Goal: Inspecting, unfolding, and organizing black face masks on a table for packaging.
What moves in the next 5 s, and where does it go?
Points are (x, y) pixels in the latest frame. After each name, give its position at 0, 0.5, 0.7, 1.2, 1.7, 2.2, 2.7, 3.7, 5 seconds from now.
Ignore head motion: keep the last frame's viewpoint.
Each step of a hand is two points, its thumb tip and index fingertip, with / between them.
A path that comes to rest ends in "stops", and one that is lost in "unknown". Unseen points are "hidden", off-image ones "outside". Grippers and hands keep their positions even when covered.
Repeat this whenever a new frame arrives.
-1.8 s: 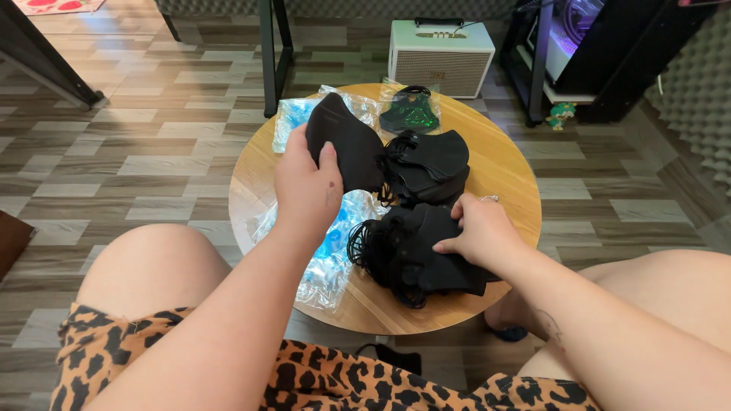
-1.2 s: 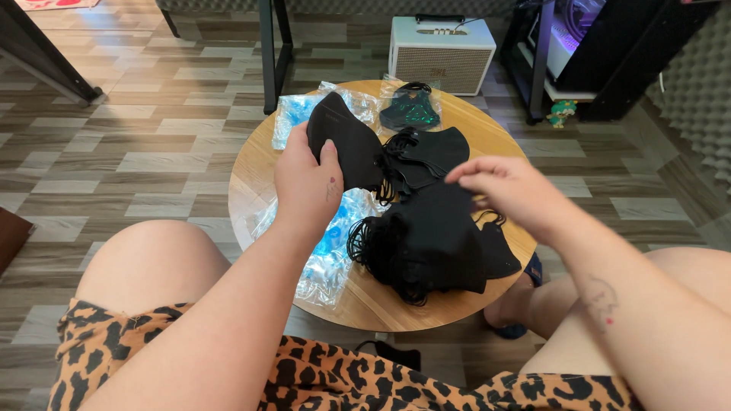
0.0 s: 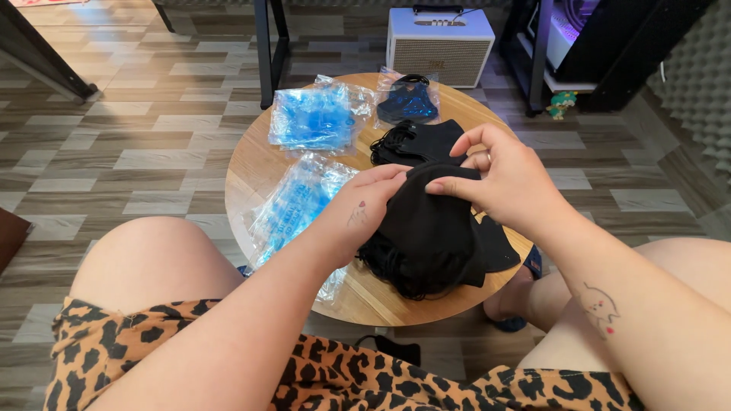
stack of black face masks: (411, 205) (414, 209) (414, 209) (425, 215) (413, 198) (395, 199) (388, 189) (340, 160) (322, 146)
black face mask: (429, 215) (430, 215) (429, 213) (431, 212) (416, 198) (395, 197) (390, 186) (340, 158) (322, 144)
small bunch of black face masks: hidden hidden hidden hidden hidden hidden hidden (431, 231) (408, 214)
left hand: (406, 170)/(421, 171) (415, 172)/(434, 173) (407, 158)/(432, 172) (415, 169)/(418, 161) (409, 123)/(408, 119) (355, 122)/(372, 161) (389, 147)/(401, 134) (308, 132)/(321, 116) (283, 130)/(296, 114)
right hand: (438, 189)/(457, 157) (435, 190)/(462, 152) (431, 188)/(458, 150) (434, 159)/(428, 148) (436, 150)/(424, 147) (421, 164)/(414, 166) (430, 157)/(426, 167) (425, 250)/(440, 228) (424, 232)/(415, 203)

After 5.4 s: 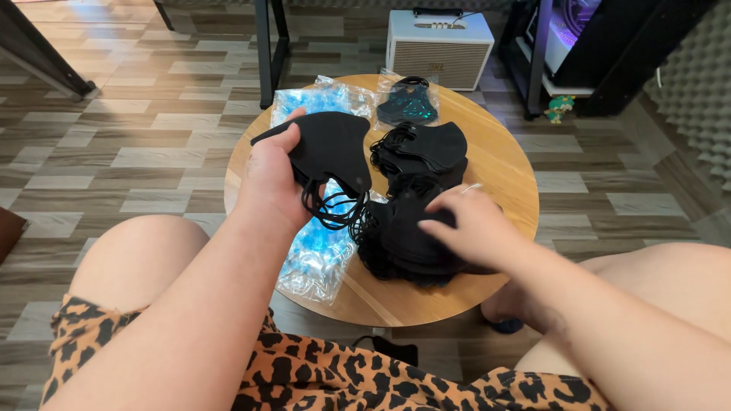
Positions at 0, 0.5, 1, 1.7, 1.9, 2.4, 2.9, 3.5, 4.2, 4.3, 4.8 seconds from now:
stack of black face masks: (327, 147) (332, 152) (333, 153) (340, 156) (348, 161) (378, 183) (381, 186) (386, 183) (396, 185) stops
black face mask: (327, 145) (332, 150) (333, 151) (340, 154) (348, 159) (378, 181) hidden hidden hidden hidden hidden
black face mask: (416, 226) (422, 230) (426, 222) (446, 138) (446, 130) (423, 125) (392, 180) (392, 177) (397, 181) stops
left hand: (289, 132)/(303, 117) (296, 130)/(310, 114) (299, 130)/(312, 115) (307, 134)/(317, 116) (316, 135)/(326, 118) (358, 149)/(370, 134) (346, 136)/(379, 132) (293, 126)/(388, 122) (364, 135)/(376, 131) (367, 133)/(376, 130) (376, 148)/(378, 133)
right hand: (422, 227)/(428, 212) (448, 248)/(468, 225) (459, 215)/(467, 211) (475, 158)/(480, 155) (479, 147)/(487, 147) (471, 151)/(472, 135) (437, 157)/(446, 143) (436, 160)/(453, 141) (436, 156)/(439, 135) (432, 158)/(436, 136) (445, 152)/(440, 135)

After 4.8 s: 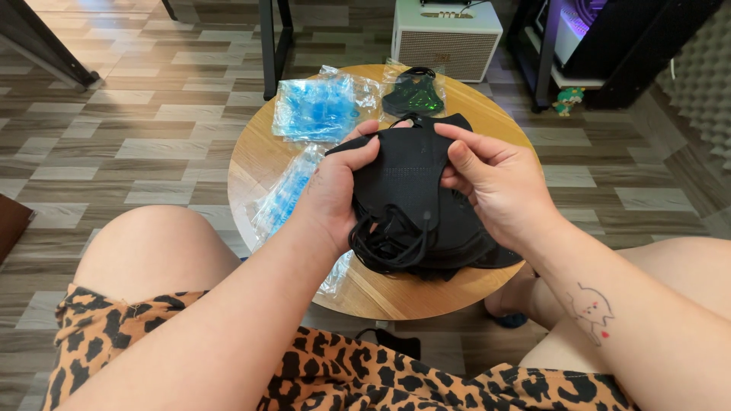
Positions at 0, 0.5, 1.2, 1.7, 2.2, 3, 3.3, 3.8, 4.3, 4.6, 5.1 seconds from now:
stack of black face masks: (400, 177) (385, 172) (363, 161) (371, 168) (382, 174) (394, 170) (395, 169) (393, 172) (368, 164) (363, 161) (362, 164)
black face mask: (401, 174) (385, 170) (363, 159) (371, 166) hidden hidden hidden hidden hidden hidden hidden
black face mask: hidden hidden (434, 219) (462, 95) (387, 166) (395, 166) (396, 166) (395, 169) (368, 161) (363, 159) (362, 162)
black face mask: hidden hidden hidden hidden hidden hidden hidden hidden (436, 226) (433, 222) (448, 148)
left hand: (380, 139)/(382, 123) (363, 130)/(368, 119) (331, 132)/(335, 122) (332, 140)/(337, 124) (283, 116)/(367, 116) (364, 105)/(377, 123) (346, 107)/(372, 125) (355, 119)/(382, 113) (316, 131)/(335, 126) stops
right hand: (451, 143)/(446, 126) (459, 144)/(451, 147) (451, 221)/(467, 209) (511, 105)/(496, 115) (431, 152)/(436, 146) (433, 158)/(438, 151) (431, 155)/(444, 125) (436, 146)/(436, 130) (441, 239)/(472, 215) (448, 236)/(469, 225) (494, 143)/(494, 140)

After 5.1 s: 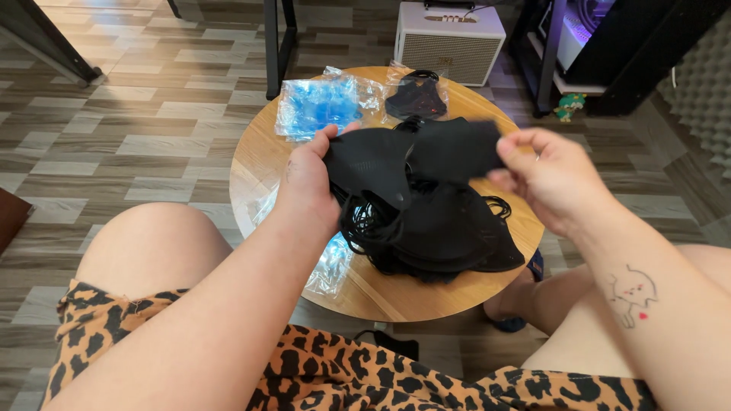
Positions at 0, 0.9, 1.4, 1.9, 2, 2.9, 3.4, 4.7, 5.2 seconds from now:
stack of black face masks: (368, 166) (385, 180) (400, 182) (405, 178) (404, 178) (373, 159) (371, 158) (391, 180) (402, 181)
black face mask: (453, 152) (392, 171) (405, 175) (406, 172) (405, 172) (374, 155) (372, 155) hidden hidden
black face mask: hidden hidden hidden hidden hidden (438, 228) (441, 210) (395, 174) (404, 178)
left hand: (321, 133)/(336, 129) (283, 118)/(384, 124) (381, 122)/(399, 126) (368, 122)/(389, 124) (368, 119)/(391, 125) (320, 126)/(338, 130) (317, 130)/(335, 132) (289, 102)/(377, 128) (357, 116)/(380, 131)
right hand: (499, 147)/(500, 145) (436, 164)/(446, 156) (436, 166)/(445, 149) (447, 146)/(448, 140) (449, 145)/(449, 139) (440, 244)/(477, 224) (469, 203)/(481, 198) (437, 155)/(447, 150) (434, 156)/(448, 136)

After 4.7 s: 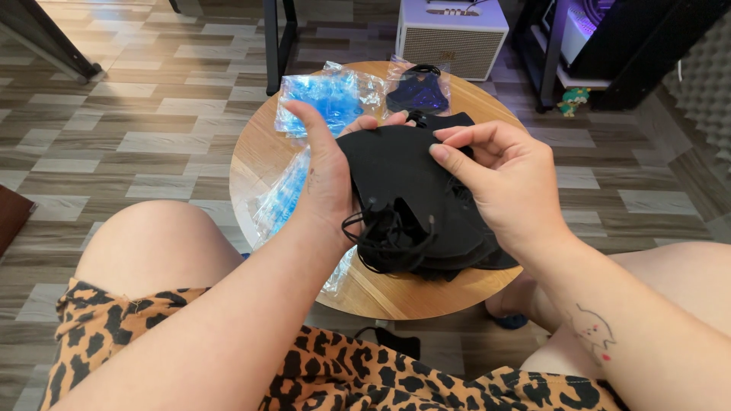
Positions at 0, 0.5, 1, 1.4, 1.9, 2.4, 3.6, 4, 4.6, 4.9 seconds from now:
stack of black face masks: (391, 177) (402, 178) (406, 176) (417, 181) (415, 186) (420, 184) (381, 163) (382, 164) (380, 162) (388, 169)
black face mask: (395, 171) (404, 175) (407, 173) (417, 178) (415, 182) (420, 181) (382, 160) (383, 162) (381, 160) (389, 167)
black face mask: hidden hidden hidden hidden hidden hidden (443, 226) (443, 226) (466, 166) (493, 75)
left hand: (287, 98)/(377, 124) (356, 112)/(380, 127) (365, 111)/(384, 119) (387, 131)/(404, 114) (373, 106)/(401, 129) (400, 135)/(413, 116) (346, 136)/(351, 119) (348, 139)/(354, 122) (345, 137)/(351, 120) (354, 140)/(363, 123)
right hand: (437, 151)/(448, 147) (435, 152)/(449, 132) (446, 137)/(439, 126) (463, 133)/(441, 132) (445, 138)/(429, 130) (446, 137)/(446, 135) (448, 233)/(465, 215) (446, 232)/(459, 222) (493, 167)/(502, 169) (493, 127)/(523, 129)

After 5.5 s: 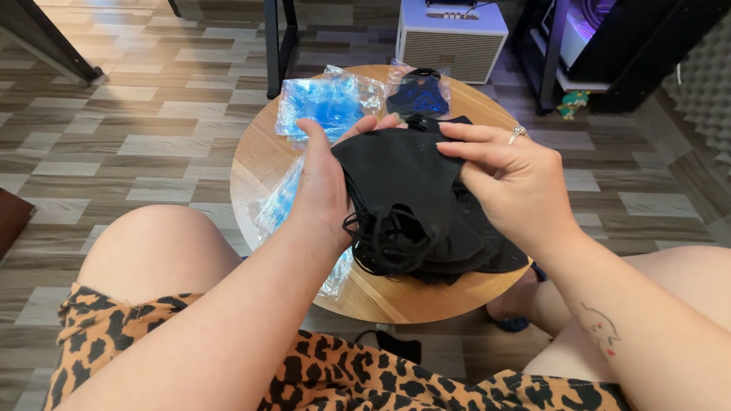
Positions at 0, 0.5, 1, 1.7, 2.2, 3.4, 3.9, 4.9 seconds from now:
stack of black face masks: (388, 183) (391, 185) (402, 192) (431, 192) (428, 194) (459, 183) (442, 200) (471, 285)
black face mask: (397, 174) (398, 176) (407, 187) (431, 187) (428, 189) (459, 179) (444, 200) (473, 285)
clear plastic packaging bag: hidden hidden hidden (298, 208) (298, 208) (320, 219) (433, 126) (406, 218)
left hand: (298, 116)/(373, 120) (326, 89)/(390, 117) (380, 132)/(401, 130) (395, 115)/(422, 132) (384, 128)/(407, 139) (292, 249)/(277, 243) (418, 193)/(429, 161) (394, 197)/(394, 153)
right hand: (470, 162)/(442, 150) (468, 165)/(441, 153) (469, 165)/(440, 162) (435, 165)/(424, 167) (450, 147)/(433, 149) (463, 152)/(472, 158) (468, 171)/(424, 173) (458, 267)/(417, 257)

